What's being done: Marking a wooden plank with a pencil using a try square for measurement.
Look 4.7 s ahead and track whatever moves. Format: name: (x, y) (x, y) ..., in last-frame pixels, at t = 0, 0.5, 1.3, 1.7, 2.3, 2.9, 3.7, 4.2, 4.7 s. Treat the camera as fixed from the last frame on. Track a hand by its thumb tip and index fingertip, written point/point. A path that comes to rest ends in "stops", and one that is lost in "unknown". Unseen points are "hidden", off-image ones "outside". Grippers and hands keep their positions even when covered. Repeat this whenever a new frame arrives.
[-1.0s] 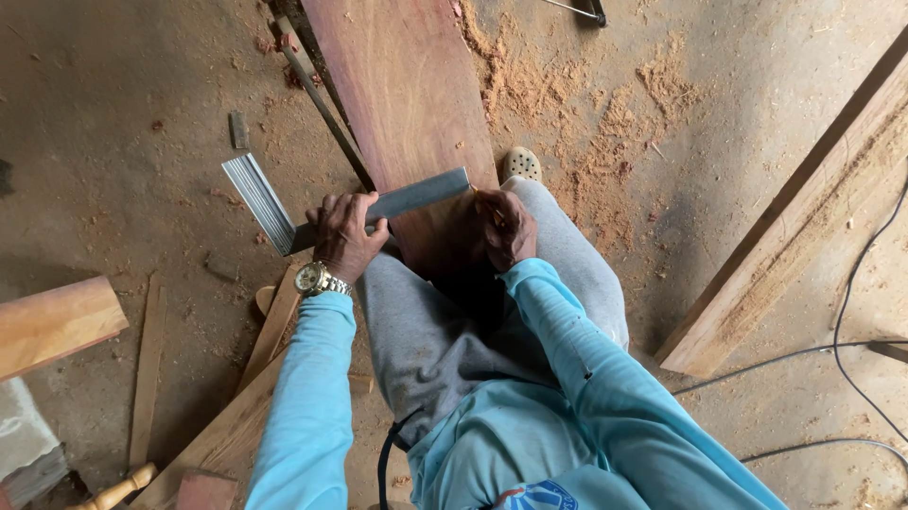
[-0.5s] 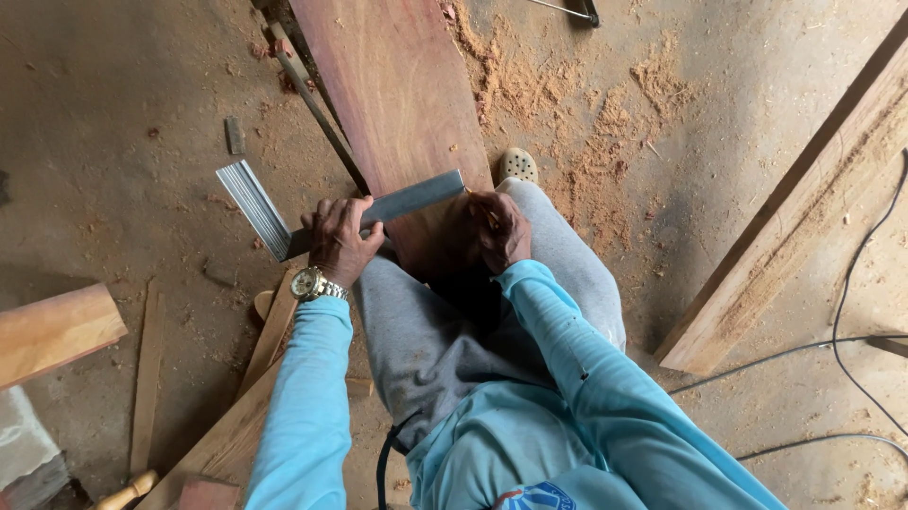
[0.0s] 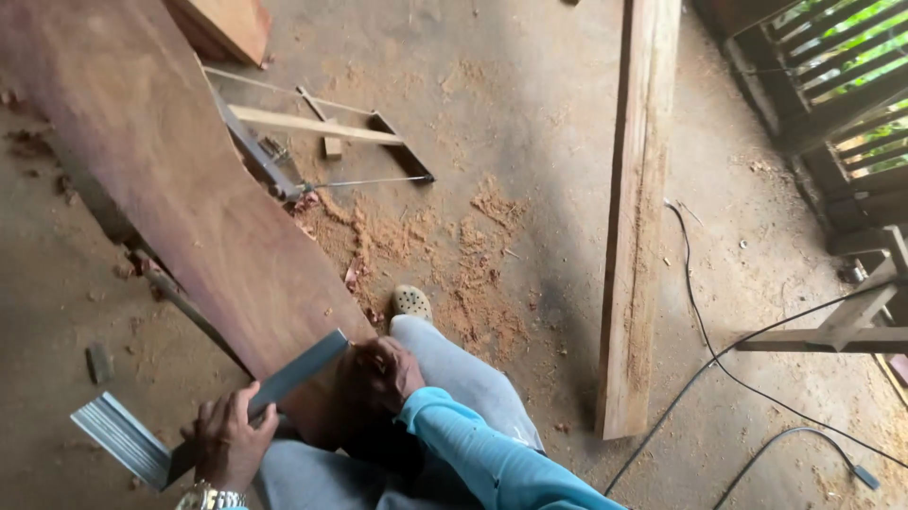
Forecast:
metal try square: (255, 399) (261, 388) (276, 363) (274, 364) (273, 374) (288, 411) (298, 414) stops
short orange pencil: (363, 350) (367, 347) (374, 314) (374, 317) (401, 329) (402, 354) (397, 357) stops
left hand: (272, 404)/(258, 384) (273, 398)/(259, 380) (286, 370)/(271, 350) (286, 372)/(272, 355) (286, 379)/(271, 362) (303, 414)/(288, 402) (309, 419)/(296, 403) stops
right hand: (370, 372)/(363, 348) (373, 370)/(365, 342) (381, 334)/(370, 314) (378, 335)/(370, 316) (399, 339)/(398, 329) (400, 356)/(396, 349) (395, 370)/(392, 360) stops

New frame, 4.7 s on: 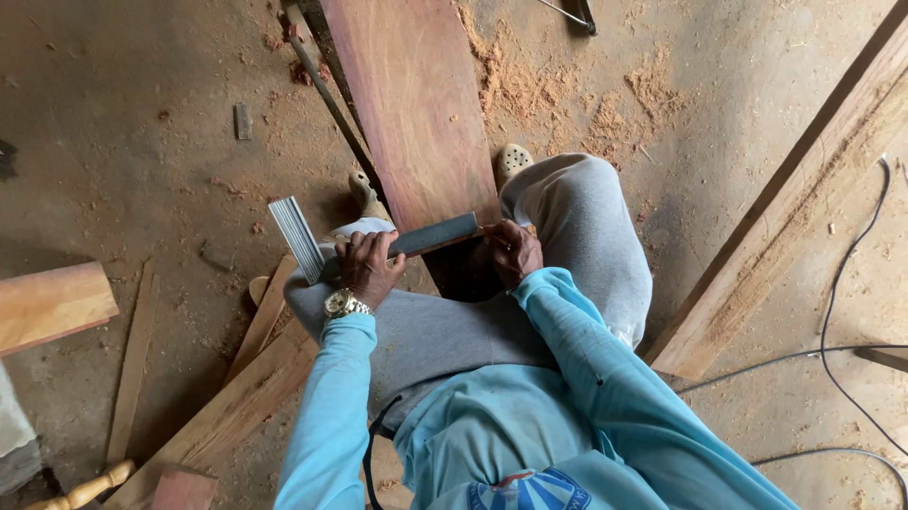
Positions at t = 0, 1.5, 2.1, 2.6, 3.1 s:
metal try square: (393, 245) (388, 248) (388, 246) (399, 198) (428, 176)
short orange pencil: (494, 231) (490, 230) (516, 231) hidden hidden
left hand: (400, 253)/(393, 235) (398, 254)/(391, 235) (398, 256)/(392, 235) (413, 213)/(390, 186) (431, 183)/(398, 137)
right hand: (491, 241)/(487, 230) (485, 239)/(484, 230) (498, 235)/(500, 216) (478, 238)/(490, 212) (456, 240)/(459, 245)

